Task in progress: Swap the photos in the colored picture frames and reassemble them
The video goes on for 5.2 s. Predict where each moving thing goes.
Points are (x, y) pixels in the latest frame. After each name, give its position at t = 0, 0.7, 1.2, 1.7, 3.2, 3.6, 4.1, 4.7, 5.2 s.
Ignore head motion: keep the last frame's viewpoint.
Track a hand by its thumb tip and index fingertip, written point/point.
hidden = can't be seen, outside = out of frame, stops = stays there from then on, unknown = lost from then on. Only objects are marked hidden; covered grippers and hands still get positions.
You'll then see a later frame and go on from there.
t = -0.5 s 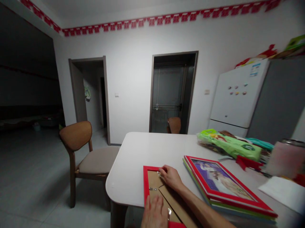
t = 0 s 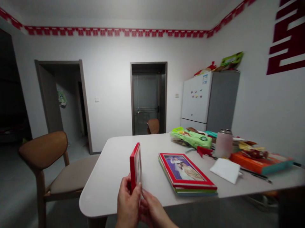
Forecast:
red picture frame: (136, 170) (183, 167) (157, 161) (136, 153) (137, 156) (155, 173) (149, 196) (146, 193) (145, 195)
red picture frame: (183, 169) (183, 169) (159, 176) (137, 164) (137, 154) stops
green picture frame: (191, 191) (191, 191) (160, 180) (138, 168) hidden (137, 167) stops
brown backing board with stand: hidden hidden hidden hidden hidden hidden (154, 196) (145, 192) (142, 195)
photo of couple in red dress and suit: hidden (183, 166) (156, 159) (136, 152) (136, 154) hidden hidden hidden hidden
left hand: (140, 184)/(138, 179) (178, 180)/(175, 172) (149, 179)/(148, 170) (123, 160)/(122, 159) (132, 164)/(135, 170) (155, 185)/(154, 177) (161, 226)/(168, 208) (157, 222)/(153, 197) (144, 222)/(133, 192)
right hand: (146, 186)/(140, 186) (196, 166)/(192, 165) (168, 163)/(165, 165) (149, 153)/(150, 151) (139, 171)/(137, 166) (161, 166)/(160, 158) (162, 186)/(159, 182) (160, 189)/(154, 180) (154, 184)/(151, 179)

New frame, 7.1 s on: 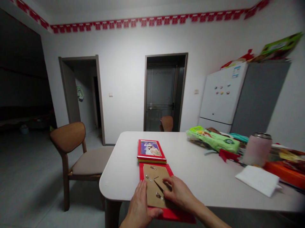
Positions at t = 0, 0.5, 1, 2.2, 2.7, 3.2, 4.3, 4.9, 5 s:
brown backing board with stand: (160, 186) (129, 179) (127, 186) (121, 185) stops
photo of couple in red dress and suit: hidden (161, 189) (163, 187) (141, 186) (144, 187) (145, 166) (166, 188) (164, 190) (163, 191)
left hand: (158, 213)/(145, 182) (121, 175)/(122, 172) (123, 185)/(120, 171) (130, 196)/(126, 181) (139, 208)/(138, 188) (141, 182)/(142, 170) (156, 215)/(153, 191) (163, 220)/(154, 193) (149, 225)/(144, 191)
right hand: (168, 192)/(163, 183) (170, 177)/(168, 171) (177, 181)/(175, 171) (179, 183)/(176, 180) (164, 183)/(162, 174) (152, 168)/(149, 166) (175, 177)/(168, 174) (171, 180)/(173, 177) (168, 178)/(168, 173)

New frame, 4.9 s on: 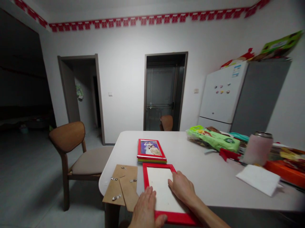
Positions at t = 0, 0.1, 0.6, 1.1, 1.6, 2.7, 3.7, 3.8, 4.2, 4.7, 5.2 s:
red picture frame: (165, 191) (165, 189) (165, 189) (165, 189) (165, 188) (166, 189) (164, 188) (165, 189) (166, 190) (165, 193) (174, 179)
brown backing board with stand: (122, 185) (122, 185) (127, 180) (166, 189) (167, 188) (164, 189) (164, 189) (164, 189) (164, 189) (164, 189) (175, 179)
photo of couple in red dress and suit: (164, 189) (163, 190) (203, 174) stops
left hand: (164, 219)/(154, 192) (150, 225)/(144, 190) (115, 199)/(120, 181) (164, 213)/(158, 192) (171, 227)/(163, 197) (169, 224)/(160, 193) outside/(159, 195) outside/(159, 196) outside/(160, 196) outside/(159, 198) (181, 213)/(176, 187)
right hand: (171, 179)/(173, 176) (168, 177)/(168, 172) (134, 195)/(133, 176) (180, 202)/(171, 189) (177, 185)/(172, 183) (176, 195)/(169, 192) (154, 184)/(153, 189) (153, 182)/(152, 187) (153, 181)/(152, 184) (158, 168)/(159, 169) (188, 181)/(180, 181)

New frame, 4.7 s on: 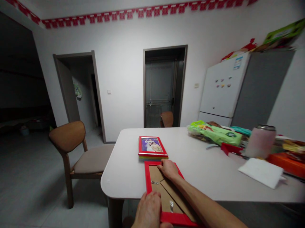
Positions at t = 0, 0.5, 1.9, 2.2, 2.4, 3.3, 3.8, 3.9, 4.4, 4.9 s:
red picture frame: (168, 190) (176, 175) (205, 170) stops
red picture frame: (152, 146) (152, 146) (152, 145) (151, 150) (152, 157) (165, 189) (166, 190) (165, 190) stops
brown backing board with stand: (167, 191) (178, 176) hidden hidden hidden (166, 189) stops
purple wedding photo with paper insert: (152, 145) (152, 145) (152, 145) (151, 149) (153, 156) hidden hidden hidden hidden hidden
left hand: outside/(161, 194) (185, 210)/(179, 184) (166, 168)/(161, 162) (148, 157)/(150, 158) (148, 161)/(147, 157) (183, 216)/(187, 205) (156, 200)/(149, 179) (154, 200)/(148, 179) (151, 200)/(147, 178) (148, 201)/(147, 179)
right hand: (159, 164)/(161, 166) (190, 176)/(182, 177) (170, 156)/(167, 152) (158, 164)/(154, 159) (156, 171)/(153, 163) (181, 185)/(174, 179) (176, 182)/(172, 182) (174, 180)/(170, 179) (166, 206)/(162, 207) unknown

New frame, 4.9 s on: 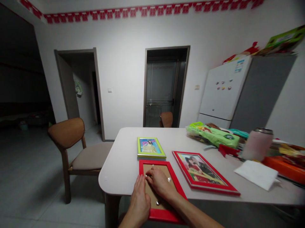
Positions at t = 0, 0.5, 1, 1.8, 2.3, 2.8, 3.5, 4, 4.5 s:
red picture frame: (161, 187) (162, 189) (161, 188) (165, 187) (167, 187) (167, 185) (166, 189) stops
brown backing board with stand: (160, 186) (160, 186) (160, 186) (127, 179) (128, 184) (122, 183) stops
purple wedding photo with paper insert: hidden hidden hidden (164, 188) (167, 185) (146, 171) (141, 183) (142, 170) (172, 185)
left hand: (144, 198)/(144, 177) (145, 200)/(144, 177) (146, 196)/(144, 177) (116, 177)/(117, 170) (136, 186)/(133, 170) (145, 181)/(144, 164) (127, 195)/(127, 182) (148, 187)/(149, 169) (150, 184)/(146, 170)

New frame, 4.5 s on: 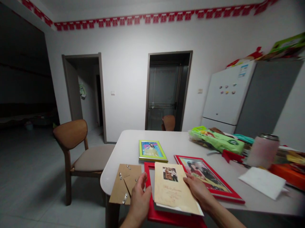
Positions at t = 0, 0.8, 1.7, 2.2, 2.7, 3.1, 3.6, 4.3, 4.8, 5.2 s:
red picture frame: (169, 193) (169, 193) (169, 193) (169, 193) (167, 191) (169, 191) (169, 191) (165, 187) stops
brown backing board with stand: (126, 184) (126, 184) (126, 184) (126, 184) (126, 184) (129, 182) (160, 186) (164, 186) stops
purple wedding photo with paper insert: (173, 188) (169, 186) (173, 190) (169, 186) (166, 189) (168, 189) hidden hidden hidden hidden
left hand: (152, 186)/(148, 172) (161, 213)/(161, 193) (167, 224)/(155, 183) (167, 226)/(154, 183) (170, 224)/(162, 198) (119, 206)/(123, 185) (160, 211)/(157, 189) outside/(162, 200) (166, 221)/(160, 195) (166, 219)/(160, 196)

